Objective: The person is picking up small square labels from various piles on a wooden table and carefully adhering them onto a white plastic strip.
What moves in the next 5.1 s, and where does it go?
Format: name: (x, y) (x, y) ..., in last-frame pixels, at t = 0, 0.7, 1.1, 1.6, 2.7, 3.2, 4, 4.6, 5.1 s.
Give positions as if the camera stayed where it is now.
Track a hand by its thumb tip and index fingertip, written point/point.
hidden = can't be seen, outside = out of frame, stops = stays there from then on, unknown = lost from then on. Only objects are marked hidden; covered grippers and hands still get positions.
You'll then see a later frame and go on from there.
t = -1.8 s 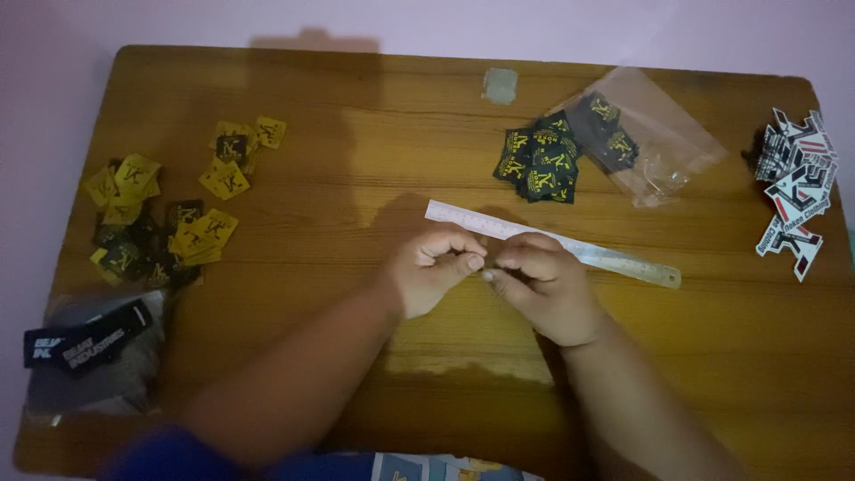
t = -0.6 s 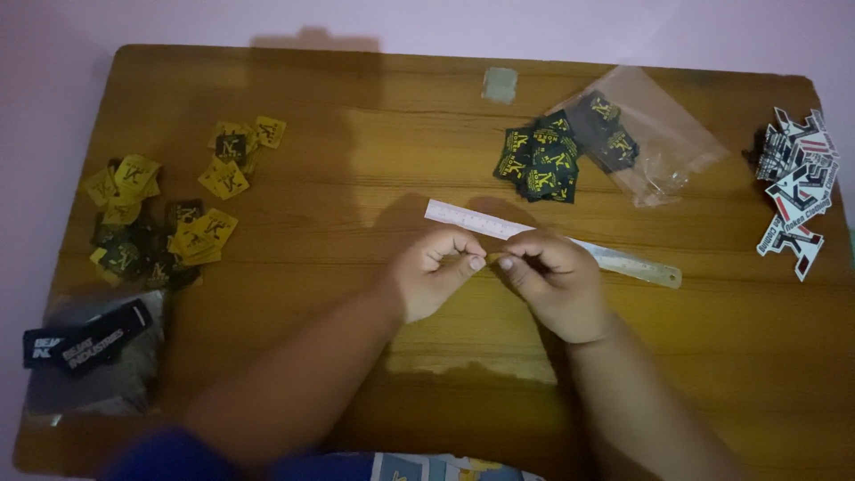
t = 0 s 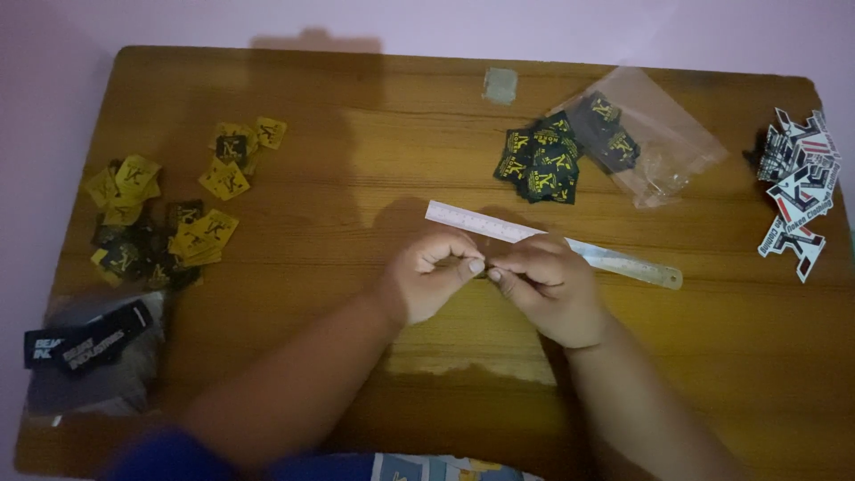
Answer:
right hand: (489, 272)/(484, 268) (488, 270)/(490, 267) (498, 267)/(500, 262) (501, 262)/(500, 257) (490, 271)/(494, 266) (500, 264)/(504, 258) (490, 274)/(497, 268) (487, 273)/(492, 272) (498, 267)/(502, 263)

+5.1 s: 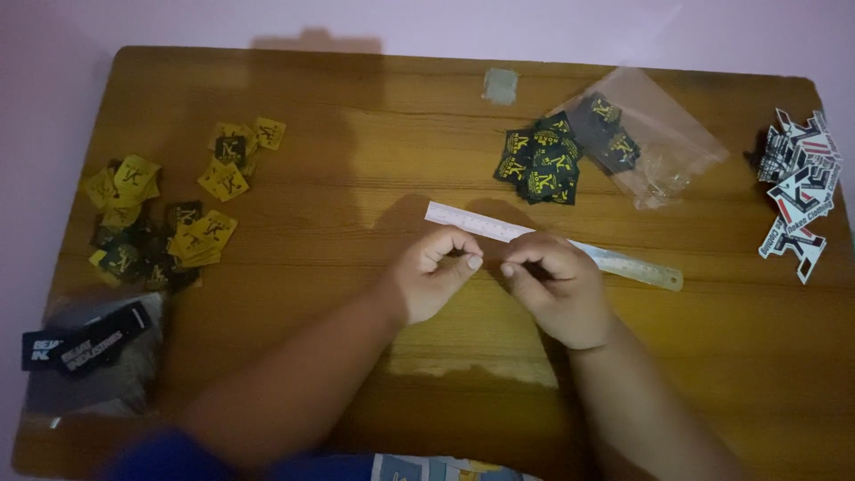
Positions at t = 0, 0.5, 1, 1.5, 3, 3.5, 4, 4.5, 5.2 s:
black and yellow square label: (492, 265) (494, 265) (489, 276) (492, 267) (552, 175) stops
black and yellow square label: (269, 134) (269, 134) (269, 134) (269, 134) (269, 134) (269, 134) (313, 159) (363, 179) (387, 177)
metal ruler: (554, 246) (554, 246) (554, 246) (554, 246) (554, 246) (554, 246) (554, 246) (556, 271) (536, 241)
left hand: (476, 259)/(478, 257) (476, 264)/(480, 263) (482, 265)/(483, 267) (482, 268)/(482, 263) (468, 262)/(471, 260) (327, 174)/(284, 122) (312, 179)/(294, 157) (360, 178)/(357, 173) (390, 172)/(396, 165)
right hand: (498, 268)/(503, 264) (498, 266)/(503, 263) (486, 274)/(492, 276) (499, 266)/(500, 267) (528, 246)/(518, 228) (524, 237)/(530, 223) (526, 241)/(526, 219) (525, 281)/(523, 236) (511, 252)/(520, 213)

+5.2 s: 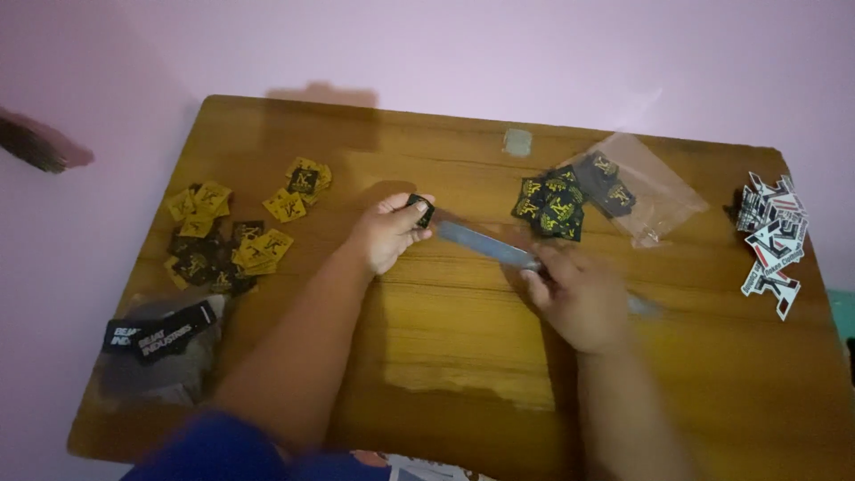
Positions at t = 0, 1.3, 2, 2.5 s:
black and yellow square label: (421, 210) (442, 241) stops
left hand: (424, 206)/(429, 201) (442, 231)/(454, 228) (439, 238)/(454, 230) (436, 242)/(453, 229)

